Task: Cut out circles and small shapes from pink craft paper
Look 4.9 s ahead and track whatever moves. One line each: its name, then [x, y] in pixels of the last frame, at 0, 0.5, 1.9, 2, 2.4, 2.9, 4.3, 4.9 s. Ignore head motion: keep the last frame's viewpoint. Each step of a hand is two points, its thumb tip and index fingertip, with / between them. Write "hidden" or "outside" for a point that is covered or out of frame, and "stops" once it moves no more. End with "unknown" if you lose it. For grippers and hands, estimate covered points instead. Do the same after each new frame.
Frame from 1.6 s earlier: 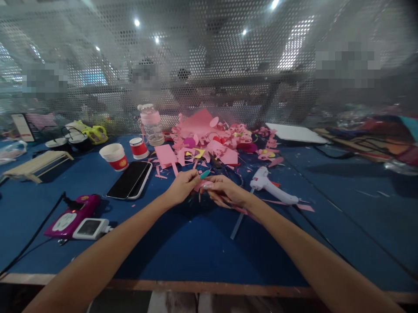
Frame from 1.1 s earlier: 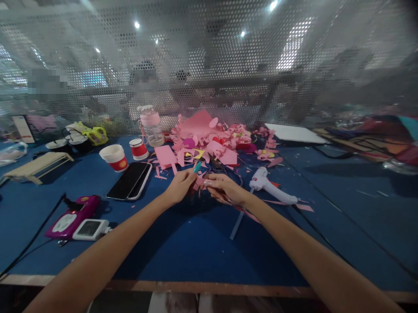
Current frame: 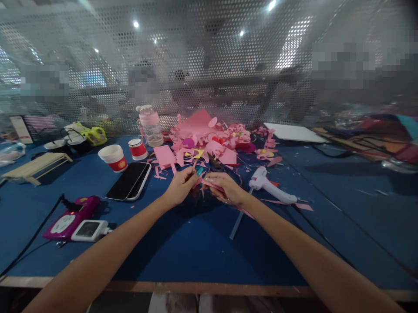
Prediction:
long pink paper strip: [213, 186] [213, 186] [206, 185] [206, 185] [201, 182] [203, 182] [216, 198] [207, 190]
left hand: [200, 174]/[195, 181] [200, 173]/[194, 181] [200, 174]/[193, 184] [200, 174]/[193, 184] [189, 163]/[190, 181] [198, 171]/[193, 182] [202, 181]/[194, 187] [201, 179]/[194, 189]
right hand: [207, 179]/[205, 186] [208, 180]/[204, 185] [201, 180]/[201, 181] [201, 181]/[201, 182] [203, 178]/[202, 180] [203, 180]/[201, 180] [199, 191]/[203, 200] [201, 191]/[193, 189]

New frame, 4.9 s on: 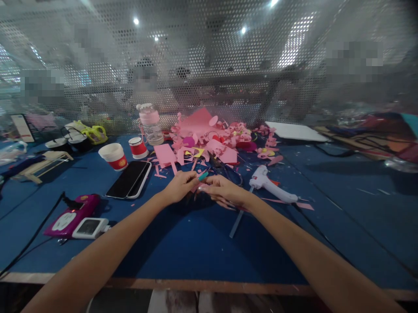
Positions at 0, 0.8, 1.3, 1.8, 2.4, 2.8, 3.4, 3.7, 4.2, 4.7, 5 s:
long pink paper strip: [208, 189] [205, 184] [210, 182] [220, 193] [225, 201] [229, 201] [213, 232] [213, 229] [205, 218] [197, 176] [187, 167]
left hand: [201, 178]/[194, 187] [201, 175]/[196, 183] [198, 173]/[199, 181] [197, 172]/[198, 183] [200, 173]/[196, 182] [200, 170]/[197, 180] [207, 183]/[201, 192] [208, 185]/[199, 194] [199, 185]/[203, 177] [203, 174]/[202, 176] [197, 166]/[193, 177]
right hand: [201, 189]/[194, 188] [205, 185]/[200, 187] [207, 178]/[205, 180] [205, 178]/[202, 179] [204, 183]/[201, 183] [212, 173]/[208, 170] [207, 194]/[207, 193] [206, 195]/[204, 193] [205, 188]/[210, 192] [202, 188]/[210, 193] [202, 184]/[210, 190]

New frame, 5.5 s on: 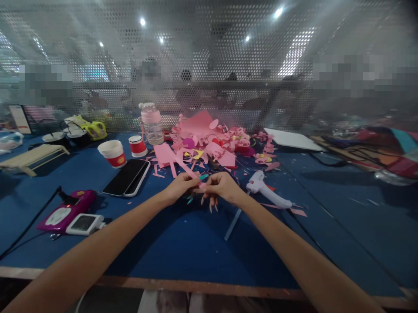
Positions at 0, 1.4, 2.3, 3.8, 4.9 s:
long pink paper strip: [183, 165] [189, 172] [188, 172] [189, 170] [182, 167]
left hand: [204, 179]/[197, 185] [202, 174]/[197, 182] [202, 173]/[196, 182] [204, 176]/[202, 182] [199, 171]/[200, 185]
right hand: [200, 190]/[206, 191] [199, 180]/[204, 187] [198, 183]/[207, 188] [198, 181]/[199, 191] [203, 175]/[205, 186]

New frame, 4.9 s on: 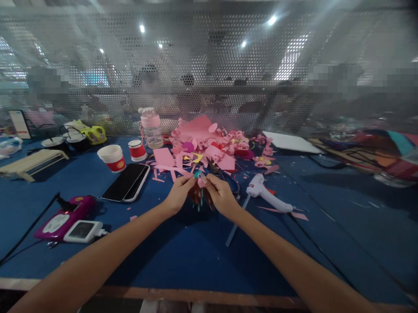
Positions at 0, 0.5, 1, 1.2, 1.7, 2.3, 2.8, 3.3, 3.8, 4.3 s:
long pink paper strip: [182, 171] [195, 172] [196, 175] [194, 176] [185, 169] [177, 171] [179, 171] [175, 174] [178, 172] [182, 173]
left hand: [199, 175]/[200, 189] [205, 183]/[202, 188] [204, 181]/[195, 185] [202, 180]/[197, 184] [197, 174]/[193, 179] [197, 174]/[194, 181] [201, 178]/[197, 184] [202, 182]/[198, 190] [198, 178]/[198, 185] [194, 175]/[193, 187]
right hand: [203, 179]/[205, 191] [206, 184]/[203, 190] [199, 187]/[204, 194] [202, 183]/[206, 194] [205, 178]/[208, 194] [201, 178]/[203, 194] [199, 184]/[201, 197] [198, 186]/[202, 202] [200, 178]/[201, 188] [201, 178]/[204, 193]

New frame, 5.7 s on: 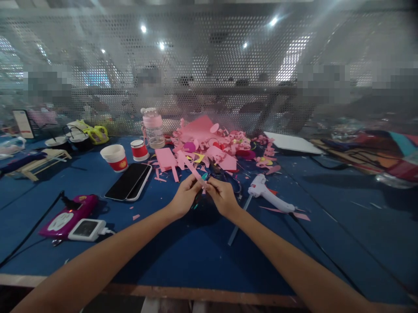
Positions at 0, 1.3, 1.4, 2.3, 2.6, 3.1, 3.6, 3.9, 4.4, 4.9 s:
long pink paper strip: [195, 172] [186, 172] [185, 172] [191, 174] [192, 173] [196, 176] [186, 173] [185, 173] [191, 173] [196, 177]
left hand: [206, 180]/[202, 185] [198, 174]/[198, 185] [198, 174]/[197, 185] [204, 181]/[203, 190] [204, 182]/[203, 187] [201, 177]/[200, 185] [197, 174]/[193, 188] [197, 173]/[193, 188] [205, 179]/[200, 189] [208, 183]/[206, 191]

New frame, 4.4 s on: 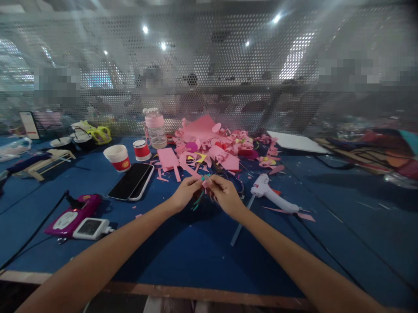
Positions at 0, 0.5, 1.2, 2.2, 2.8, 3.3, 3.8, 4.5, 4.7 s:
long pink paper strip: [193, 173] [198, 176] [196, 174] [196, 181] [189, 178] [195, 175] [201, 177] [196, 175] [191, 174]

